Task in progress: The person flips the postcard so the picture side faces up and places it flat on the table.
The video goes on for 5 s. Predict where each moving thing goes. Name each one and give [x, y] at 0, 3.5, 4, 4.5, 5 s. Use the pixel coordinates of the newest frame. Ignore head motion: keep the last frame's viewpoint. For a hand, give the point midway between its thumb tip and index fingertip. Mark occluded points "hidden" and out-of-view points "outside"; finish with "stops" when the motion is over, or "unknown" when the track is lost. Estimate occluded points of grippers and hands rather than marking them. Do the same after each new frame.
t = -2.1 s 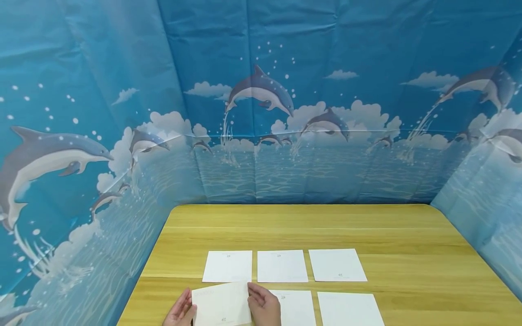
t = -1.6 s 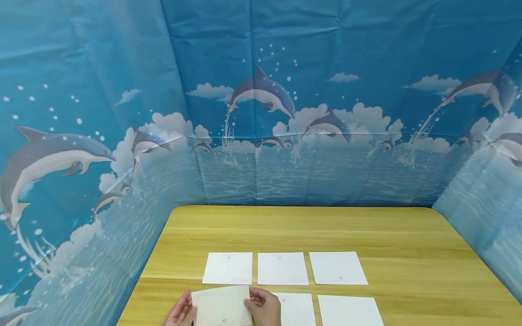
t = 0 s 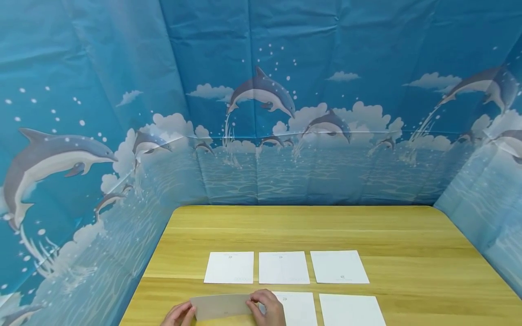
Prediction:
right hand: [256, 301] [251, 314] [250, 310] [250, 306] [250, 306]

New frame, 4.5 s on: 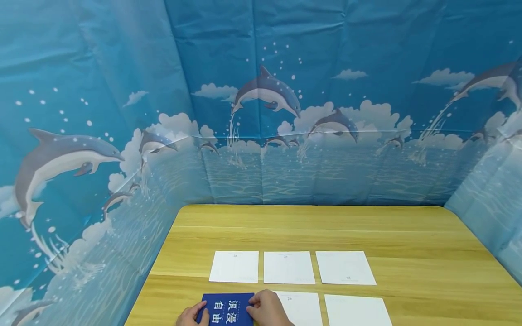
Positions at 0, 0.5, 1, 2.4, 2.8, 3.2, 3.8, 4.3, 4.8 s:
left hand: [214, 309] [213, 308] [214, 308] [210, 311] [209, 311] [209, 309] [209, 308] [212, 305] [224, 305]

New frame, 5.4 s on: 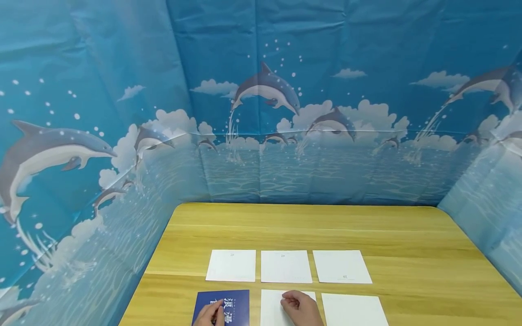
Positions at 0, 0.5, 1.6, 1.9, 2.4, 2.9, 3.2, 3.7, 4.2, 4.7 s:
left hand: [231, 305] [238, 304] [270, 305] [272, 305] [272, 305] [270, 305] stops
right hand: [289, 300] [310, 301] [323, 304] [321, 305] [320, 304] [321, 305] [321, 304] [321, 301] [323, 299] [322, 306]

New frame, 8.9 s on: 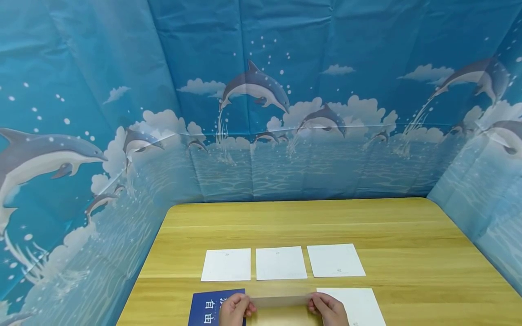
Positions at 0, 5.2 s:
purple-blue postcard with white back: [281, 302] [283, 314]
left hand: [259, 301] [268, 319]

